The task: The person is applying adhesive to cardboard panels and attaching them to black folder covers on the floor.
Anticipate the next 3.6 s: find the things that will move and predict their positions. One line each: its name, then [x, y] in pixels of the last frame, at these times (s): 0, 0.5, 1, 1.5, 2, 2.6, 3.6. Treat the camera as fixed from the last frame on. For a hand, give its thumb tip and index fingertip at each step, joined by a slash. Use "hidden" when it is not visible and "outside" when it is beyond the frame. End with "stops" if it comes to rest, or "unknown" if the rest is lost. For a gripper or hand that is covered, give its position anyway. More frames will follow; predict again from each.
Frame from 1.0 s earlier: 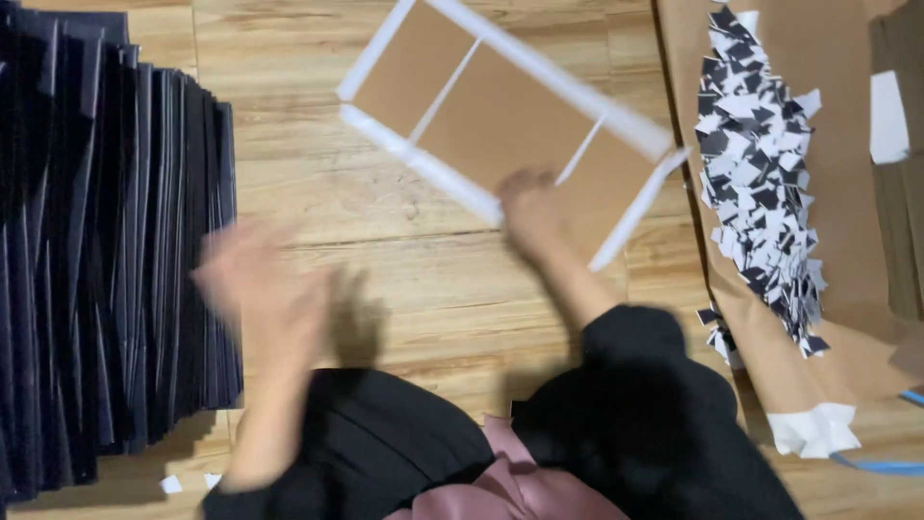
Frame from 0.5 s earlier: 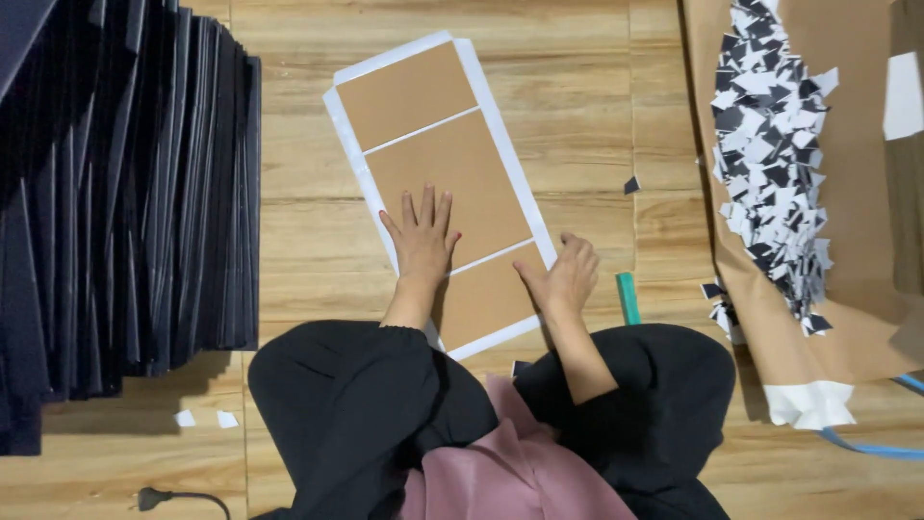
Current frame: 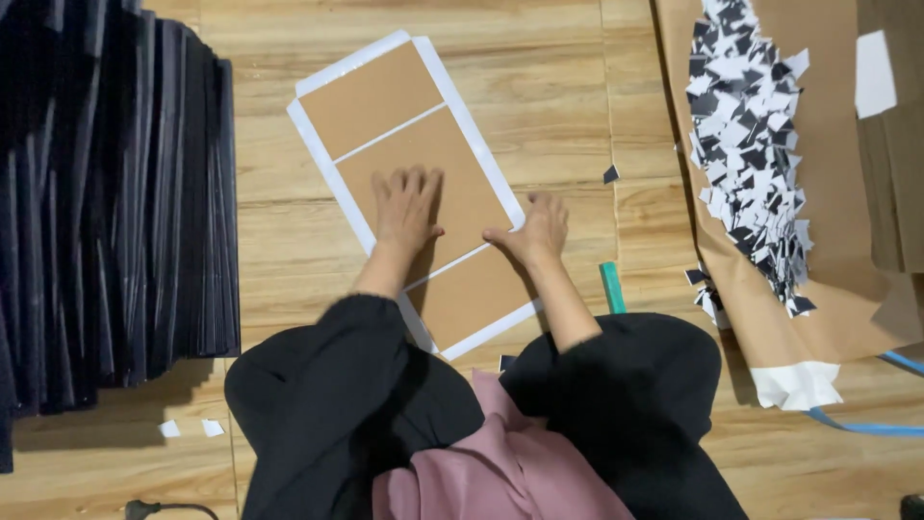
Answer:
brown cardboard folder cover with white flaps: [416, 198] [418, 186] [409, 178] [404, 179] [390, 189] stops
green plastic tool: [612, 289] [612, 289] [612, 289] [612, 289] [612, 289] [577, 250] [514, 225]
left hand: [441, 234]/[436, 172] [478, 179]/[501, 164] [425, 171]/[456, 126] [439, 191]/[469, 158] [476, 241]/[477, 178] [473, 241]/[470, 181] [453, 215]/[465, 181]
right hand: [489, 238]/[531, 200] [489, 231]/[521, 195] [488, 216]/[510, 190] [496, 227]/[491, 185] [514, 262]/[514, 232] [569, 258]/[579, 239] [522, 225]/[525, 219]

